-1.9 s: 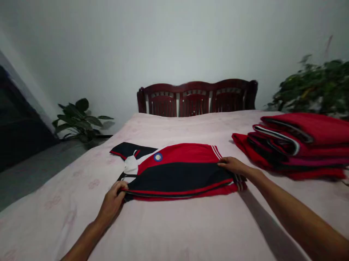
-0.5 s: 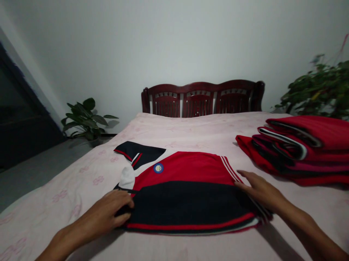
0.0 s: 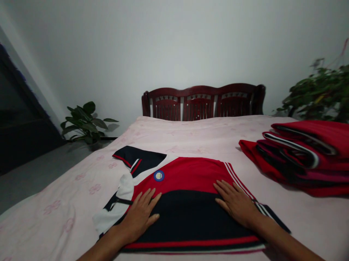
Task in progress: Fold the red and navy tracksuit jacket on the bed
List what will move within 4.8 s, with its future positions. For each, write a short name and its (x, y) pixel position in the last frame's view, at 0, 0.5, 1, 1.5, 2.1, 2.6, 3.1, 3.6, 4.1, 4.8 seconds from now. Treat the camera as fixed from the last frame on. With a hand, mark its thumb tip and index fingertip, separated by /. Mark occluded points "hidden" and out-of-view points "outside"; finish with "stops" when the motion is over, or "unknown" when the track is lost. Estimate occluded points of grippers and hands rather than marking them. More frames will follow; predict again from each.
red and navy tracksuit jacket: (187, 204) (177, 198) (178, 196) (182, 202) (183, 203) (185, 204) (177, 203) (177, 203) (179, 205) (185, 206)
left hand: (157, 214)/(162, 196) (142, 165)/(135, 167) (134, 161)/(134, 160) (139, 175)/(134, 174) (135, 169)/(135, 166) (139, 180)/(139, 180) (141, 175)/(144, 175) (145, 180)/(145, 184) (145, 183)/(147, 185) (141, 183)/(144, 181)
right hand: (215, 199)/(211, 187) (196, 160)/(192, 157) (204, 163)/(202, 164) (212, 178)/(210, 180) (217, 169)/(214, 167) (226, 178)/(222, 179) (153, 161)/(155, 162) (186, 170)/(183, 163) unknown

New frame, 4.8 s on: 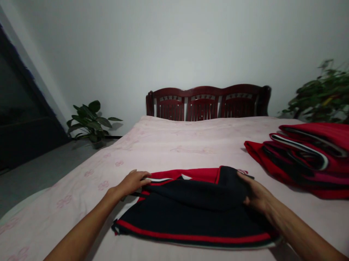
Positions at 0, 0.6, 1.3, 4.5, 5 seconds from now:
left hand: (149, 180)/(151, 179) (134, 168)/(138, 163) (155, 180)/(156, 177) (143, 176)/(145, 171) (150, 173)/(148, 174)

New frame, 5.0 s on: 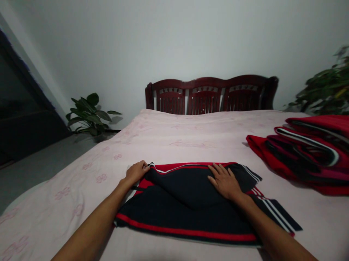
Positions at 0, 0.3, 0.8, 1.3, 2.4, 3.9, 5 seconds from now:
left hand: (148, 166)/(146, 167) (149, 160)/(148, 163) (148, 170)/(149, 163) (161, 166)/(158, 161) (159, 175)/(154, 166) (143, 162)/(146, 157) (133, 168)/(135, 164)
right hand: (209, 177)/(208, 166) (209, 176)/(209, 166) (211, 176)/(212, 166) (211, 176)/(213, 166) (225, 175)/(224, 166) (150, 163)/(149, 164) (158, 162)/(155, 164)

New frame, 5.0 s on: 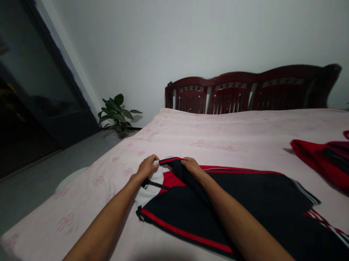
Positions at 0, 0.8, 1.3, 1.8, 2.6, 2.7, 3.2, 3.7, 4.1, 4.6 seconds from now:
red and navy tracksuit jacket: (226, 204) (227, 205) (228, 205) (236, 206) (223, 209) (228, 211) stops
left hand: (157, 165)/(159, 162) (159, 164)/(164, 159) (160, 170)/(164, 169) (163, 164)/(167, 162) (163, 162)/(167, 160) (172, 165)/(176, 160) (178, 171)/(175, 162) (194, 185)/(194, 173) (197, 190)/(193, 176) (191, 185)/(191, 176)
right hand: (182, 162)/(179, 164) (181, 168)/(179, 166) (201, 198)/(187, 186) (200, 197)/(193, 193) (211, 170)/(211, 163) (211, 172)/(213, 163) (251, 177)/(255, 169) (274, 181)/(282, 174) (328, 213)/(313, 200) (345, 225)/(328, 212)

